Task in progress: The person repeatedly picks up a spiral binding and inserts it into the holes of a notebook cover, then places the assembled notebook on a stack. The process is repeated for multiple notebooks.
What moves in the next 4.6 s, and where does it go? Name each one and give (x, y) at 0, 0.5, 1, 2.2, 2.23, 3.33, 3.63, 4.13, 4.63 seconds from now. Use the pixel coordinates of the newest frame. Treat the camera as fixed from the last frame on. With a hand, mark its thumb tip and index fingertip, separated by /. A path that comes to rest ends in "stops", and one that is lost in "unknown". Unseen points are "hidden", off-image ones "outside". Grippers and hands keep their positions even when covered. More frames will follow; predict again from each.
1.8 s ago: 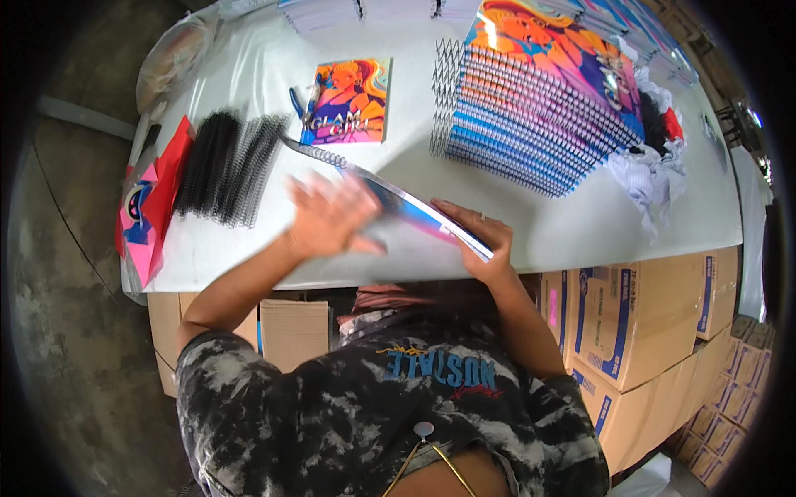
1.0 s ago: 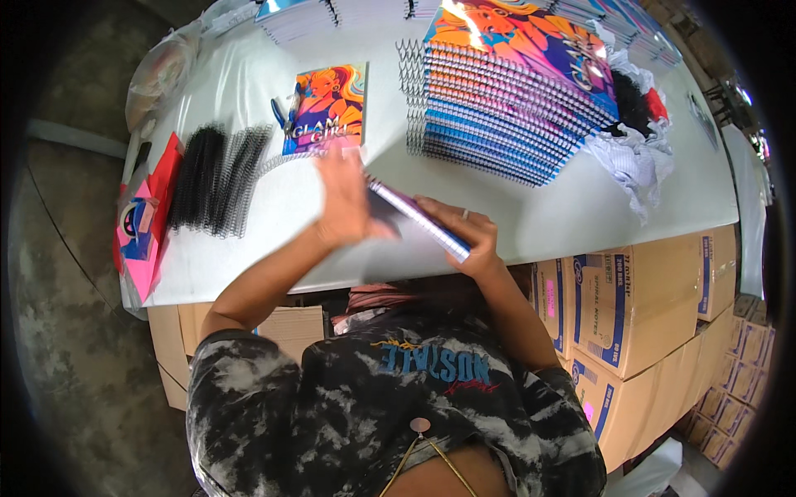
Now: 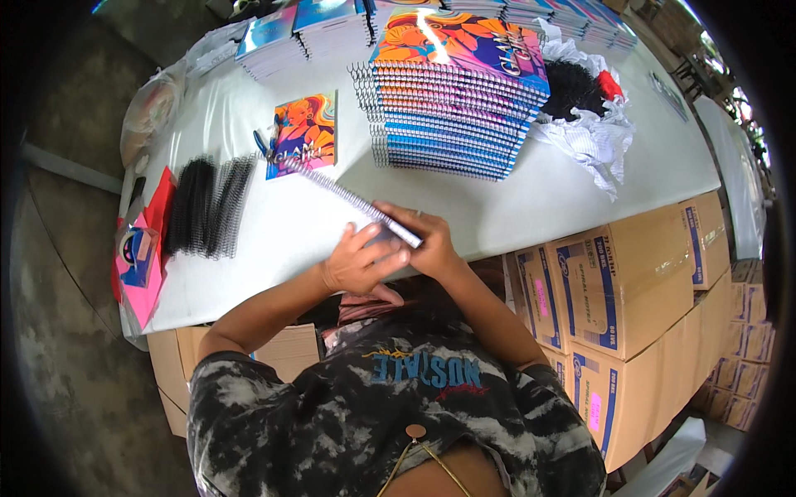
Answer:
colorful Glam Girl notebook: (354, 214) (342, 213) (343, 253) (398, 86) (396, 55) (469, 45) stops
black spiral binding coil: (338, 190) (319, 193) (350, 184) (416, 31) outside hidden hidden hidden hidden
colorful Glam Girl notebook: (303, 133) (303, 133) (303, 133) (303, 133) (303, 133) (311, 137) (306, 150) (298, 150) (299, 162)
left hand: (397, 283)/(382, 216) (403, 276)/(373, 205) (275, 205)/(285, 188) (310, 67)/(306, 59) (299, 31)/(294, 26) (310, 104)/(303, 99) (321, 109)/(306, 97) (316, 110)/(303, 98) (325, 119)/(311, 107)
right hand: (390, 236)/(377, 203) (369, 241)/(360, 207) (310, 206)/(311, 182) (537, 83)/(564, 64) (571, 73)/(595, 60) (459, 182)/(475, 156) (381, 236)/(384, 209) (376, 238)/(375, 223) (371, 243)/(371, 218)

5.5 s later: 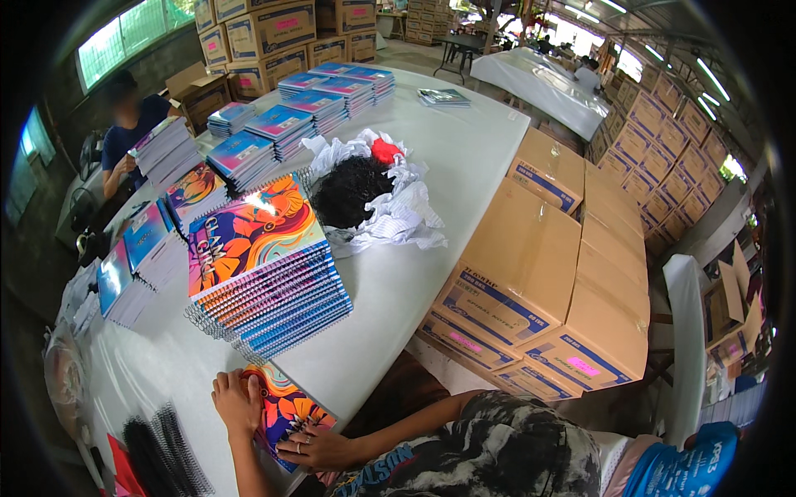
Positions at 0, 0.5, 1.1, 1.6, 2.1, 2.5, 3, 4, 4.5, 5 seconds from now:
colorful Glam Girl notebook: (284, 414) (273, 413) (283, 425) (269, 404) (267, 408) (284, 396) (281, 384) (278, 370) (282, 372) (282, 382)
black spiral binding coil: hidden hidden hidden hidden hidden (179, 441) (187, 420) (199, 409) (194, 418) (203, 457)
left hand: (251, 378)/(238, 374) (201, 356)/(195, 352) (247, 407)/(236, 401) (261, 425)/(252, 416) (195, 455)/(175, 460) (190, 462)/(183, 463) (196, 444)/(195, 429) (206, 399)/(225, 409) (215, 405)/(208, 395) (211, 408)/(220, 404)
right hand: (308, 467)/(280, 453) (310, 472)/(279, 454) (314, 457)/(295, 452) (296, 395)/(293, 386) (295, 398)/(278, 390) (302, 388)/(286, 380) (302, 376)/(289, 366) (301, 357)/(288, 346) (306, 362)/(292, 354) (305, 371)/(290, 363)

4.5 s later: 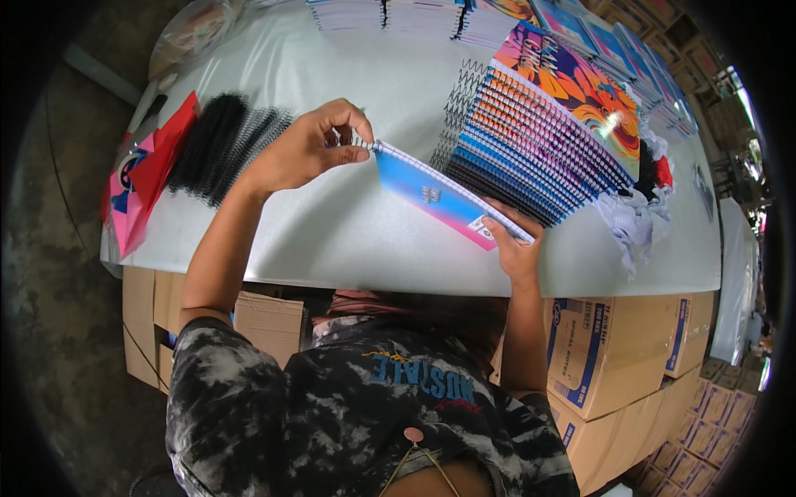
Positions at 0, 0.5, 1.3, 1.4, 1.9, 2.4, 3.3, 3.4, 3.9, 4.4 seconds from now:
colorful Glam Girl notebook: (445, 199) (440, 206) (438, 206) (430, 211) (409, 233) (401, 237) (400, 241) (390, 223) (375, 220) (322, 242)
black spiral binding coil: (330, 143) (287, 184) (295, 160) (289, 155) (316, 161) (320, 159) (346, 166) (360, 185) (360, 189) (290, 189)
left hand: (370, 156)/(372, 141) (363, 154)/(370, 160) (381, 167)/(393, 117) (399, 174)/(373, 95) (377, 255)/(376, 191) (372, 230)/(335, 158) (399, 294)/(403, 225) (397, 313)/(414, 256) (417, 299)/(411, 216) (258, 209)/(259, 173)
right hand: (484, 219)/(483, 201) (480, 226)/(480, 206) (474, 232)/(469, 210) (471, 234)/(465, 211) (429, 260)/(433, 228) (414, 258)/(413, 229) (407, 248)/(407, 217) (421, 243)/(416, 217) (392, 251)/(394, 213) (297, 243)/(289, 155)

